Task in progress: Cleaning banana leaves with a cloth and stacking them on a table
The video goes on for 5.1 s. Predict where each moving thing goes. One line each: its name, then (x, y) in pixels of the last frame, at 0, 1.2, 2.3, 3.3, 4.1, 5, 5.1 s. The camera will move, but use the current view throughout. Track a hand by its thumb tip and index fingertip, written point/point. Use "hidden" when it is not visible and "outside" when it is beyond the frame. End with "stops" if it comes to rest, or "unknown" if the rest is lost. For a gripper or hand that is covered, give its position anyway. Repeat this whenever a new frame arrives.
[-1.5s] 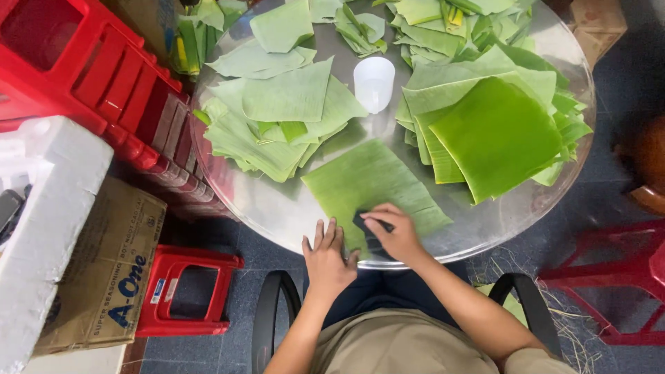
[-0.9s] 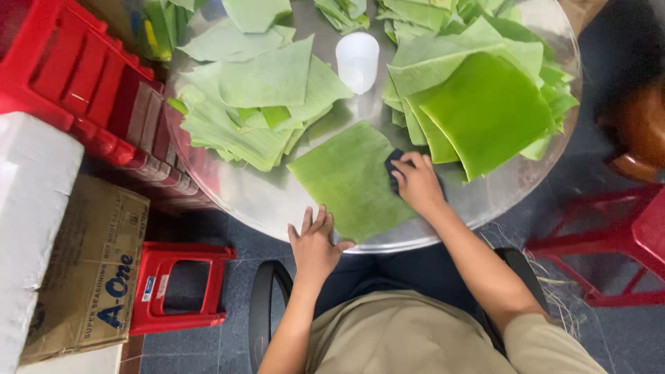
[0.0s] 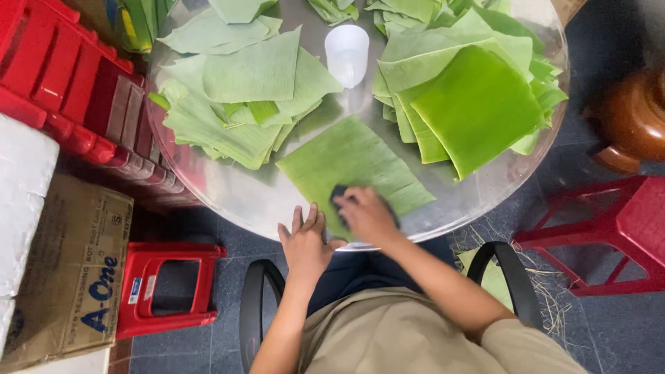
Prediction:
dark blue cloth: (353, 206) (319, 189) (348, 151) (331, 207) (341, 217) (498, 223) (509, 224)
glossy square banana leaf: (353, 175) (345, 174) (336, 183) (342, 173) (340, 175) (355, 193) (364, 204)
left hand: (345, 244)/(322, 212) (350, 241)/(341, 238) (355, 244)/(335, 233) (346, 242)/(332, 238) (351, 247)/(336, 235) (328, 228)/(339, 224) (305, 202)/(319, 200)
right hand: (342, 210)/(335, 202) (310, 196)/(302, 184) (341, 150)/(339, 141) (322, 211)/(319, 201) (335, 219)/(332, 211) (516, 202)/(500, 185) (528, 196)/(501, 182)

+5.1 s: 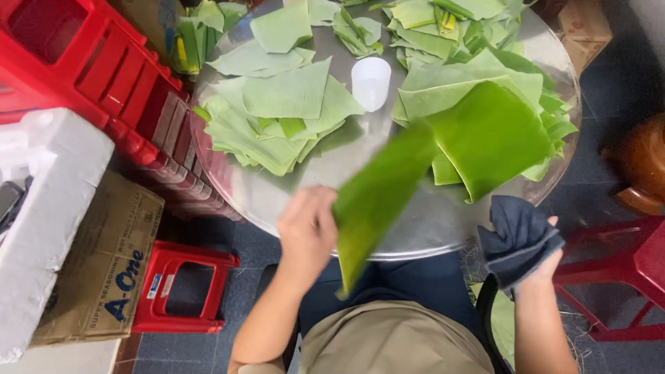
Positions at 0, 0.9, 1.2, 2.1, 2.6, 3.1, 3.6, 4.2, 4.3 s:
dark blue cloth: (517, 241) (323, 182) (352, 153) (371, 140) stops
glossy square banana leaf: (379, 203) (360, 202) (355, 206) stops
left hand: (327, 197)/(339, 197) (295, 209)/(296, 209) (295, 211)/(296, 209) stops
right hand: (536, 215)/(510, 201) (316, 187)/(311, 181) (334, 152)/(332, 144) (339, 146)/(337, 149) (339, 143)/(339, 145) (340, 146)/(340, 146) (339, 143)/(338, 144) (336, 147)/(338, 148) (337, 149)/(337, 149)

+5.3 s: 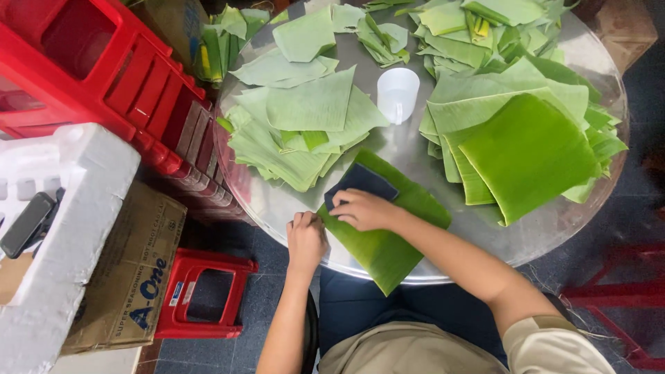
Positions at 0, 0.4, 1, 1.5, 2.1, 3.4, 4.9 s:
dark blue cloth: (362, 187) (368, 216) (413, 215) (438, 200) (523, 320) (490, 274) (404, 290)
glossy square banana leaf: (384, 220) (386, 220) (382, 218) (383, 219) (414, 191) (509, 155) (509, 155)
pale banana leaf piece: (310, 104) (310, 104) (310, 104) (310, 104) (310, 104) (312, 106) (383, 217)
left hand: (321, 227)/(321, 228) (324, 227)/(323, 227) (333, 229)/(323, 222) (331, 228)/(321, 207) (361, 201)/(377, 189) (328, 131)/(331, 128) (397, 291)/(397, 273)
right hand: (338, 218)/(331, 215) (340, 247)/(335, 237) (383, 245)/(384, 232) (405, 205)/(405, 190) (490, 309)/(474, 306) (498, 258)/(487, 249) (444, 270)/(437, 253)

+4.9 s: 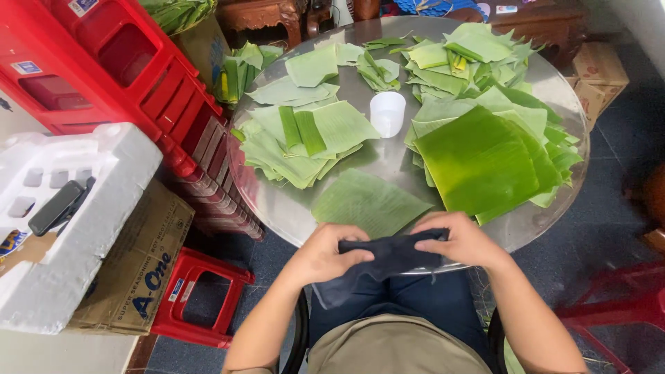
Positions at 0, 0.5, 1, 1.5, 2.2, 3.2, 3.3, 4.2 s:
dark blue cloth: (379, 262) (401, 253) (383, 255) (387, 265) (397, 271) (374, 237) (383, 262) (344, 206)
left hand: (372, 258)/(372, 244) (364, 235)/(367, 240) (379, 233)/(385, 239) (390, 265)/(389, 250) (378, 275)/(371, 269) (323, 243)/(336, 245) (315, 247)/(336, 253) (324, 226)/(319, 221)
right hand: (415, 248)/(409, 233) (430, 211)/(426, 210) (384, 260)/(366, 255) (389, 286)/(378, 283) (405, 254)/(395, 256) (418, 237)/(409, 238) (433, 248)/(429, 251) (327, 200)/(338, 201)

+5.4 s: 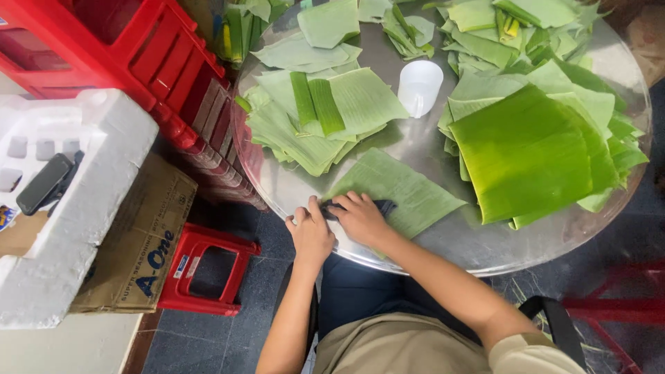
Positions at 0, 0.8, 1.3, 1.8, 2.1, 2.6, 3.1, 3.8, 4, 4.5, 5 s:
dark blue cloth: (355, 210) (344, 206) (342, 194) (352, 172) (343, 176) (392, 155) (362, 183) (352, 181) (381, 168) (394, 180) (394, 180)
pale banana leaf piece: (395, 195) (381, 192) (384, 192) (379, 200) (381, 203) (386, 203) (391, 207) (391, 204) stops
left hand: (322, 230)/(312, 197) (347, 230)/(310, 193) (349, 232)/(306, 193) (350, 231)/(309, 194) (350, 228)/(318, 197) (353, 230)/(310, 190) (353, 234)/(320, 196) (348, 229)/(325, 206) stops
right hand: (339, 217)/(331, 211) (338, 199)/(332, 190) (330, 210)/(322, 194) (357, 180)/(348, 174) (347, 183)/(339, 174) (379, 164)/(375, 155) (370, 195)/(356, 186) (359, 199)/(347, 185) (378, 184)/(371, 166) outside (548, 367)/(549, 368)

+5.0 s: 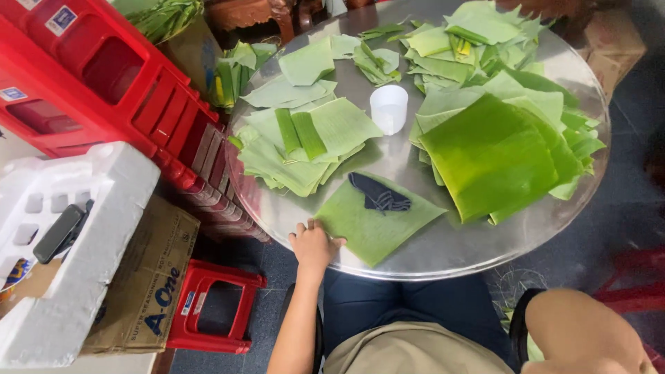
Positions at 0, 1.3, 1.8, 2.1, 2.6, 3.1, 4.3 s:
dark blue cloth: (379, 194) (379, 194) (379, 194) (381, 194) (351, 211) (340, 221) (390, 251)
right hand: (536, 350)/(538, 351) outside (352, 214)/(350, 194) (356, 206)/(353, 190) (340, 213)/(333, 208) (326, 226)/(318, 223) (378, 258)/(369, 257)

